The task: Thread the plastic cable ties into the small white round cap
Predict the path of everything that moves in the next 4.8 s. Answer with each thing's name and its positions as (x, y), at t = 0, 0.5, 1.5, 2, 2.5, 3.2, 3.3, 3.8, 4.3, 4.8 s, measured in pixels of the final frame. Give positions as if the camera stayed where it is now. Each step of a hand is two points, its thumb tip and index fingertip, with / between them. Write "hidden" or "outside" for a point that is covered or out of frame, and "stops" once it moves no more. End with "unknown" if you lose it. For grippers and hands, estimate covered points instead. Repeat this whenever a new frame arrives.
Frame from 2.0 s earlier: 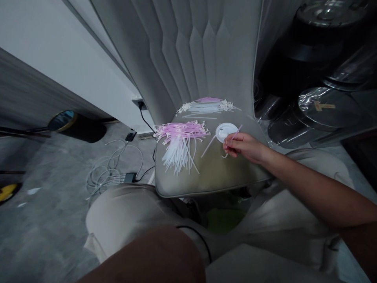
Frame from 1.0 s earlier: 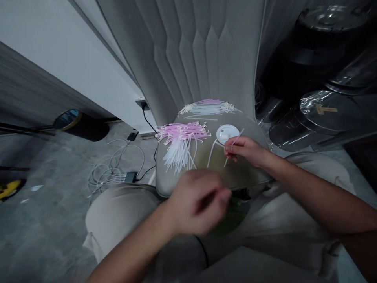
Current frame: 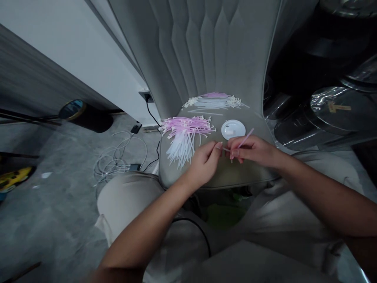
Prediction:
pink cable tie: (243, 141) (248, 137) (246, 131) (246, 133) (246, 133) (245, 133) (245, 133) (244, 134) (243, 133) (241, 132)
white cable tie: (227, 150) (230, 148) (235, 162) stops
left hand: (222, 144)/(219, 160) (222, 145)/(225, 149) (223, 145)/(226, 157) (225, 147)/(227, 157) (222, 148)/(226, 159) stops
right hand: (230, 153)/(232, 159) (232, 143)/(232, 151) (227, 135)/(230, 148) (227, 136)/(229, 148) (227, 137)/(229, 150) stops

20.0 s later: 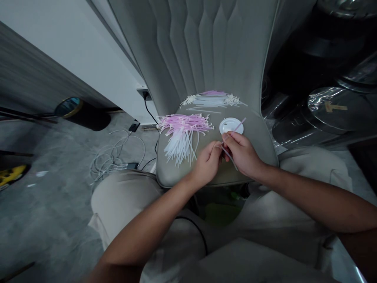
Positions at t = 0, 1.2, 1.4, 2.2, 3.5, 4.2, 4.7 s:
pink cable tie: (234, 130) (232, 131) (231, 131) (237, 125) (246, 129) (259, 137) (260, 137)
white cable tie: (230, 157) (229, 159) (229, 159) (232, 156) (236, 157) (243, 166) (242, 162)
left hand: (220, 143)/(223, 157) (219, 145)/(222, 160) (219, 144)/(221, 159) (223, 139)/(223, 155) (227, 144)/(229, 161) (232, 150)/(235, 169) (233, 148)/(236, 168)
right hand: (222, 134)/(225, 147) (219, 137)/(222, 149) (218, 137)/(222, 149) (223, 129)/(226, 143) (233, 132)/(234, 148) (236, 142)/(236, 157) (237, 141)/(235, 155)

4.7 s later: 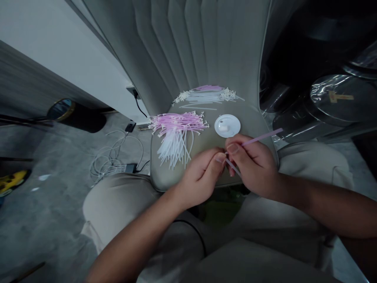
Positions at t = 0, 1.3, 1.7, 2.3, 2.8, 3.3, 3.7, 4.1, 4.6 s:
pink cable tie: (254, 140) (243, 139) (240, 130) (237, 129) (240, 140) (238, 144) (240, 123) (288, 75) (251, 114)
white cable tie: (235, 170) (228, 181) (230, 170) (226, 156) (219, 162) (222, 163) (223, 163) (168, 131) (198, 141)
pale pink cable tie: hidden hidden (224, 161) (204, 141) (195, 142) (194, 151) (186, 153) (130, 151) (170, 173)
left hand: (224, 154)/(230, 174) (223, 147)/(211, 167) (215, 141)/(214, 162) (187, 136)/(190, 143) (209, 148)/(219, 139) (216, 142)/(215, 155) (210, 134)/(218, 155) (130, 99)/(177, 115) (180, 128)/(197, 158)
right hand: (228, 146)/(227, 161) (224, 143)/(223, 160) (222, 135)/(226, 155) (218, 138)/(222, 155) (219, 150)/(221, 169) (219, 153)/(224, 174) (222, 130)/(228, 153) (253, 77)/(244, 127) (212, 117)/(215, 149)

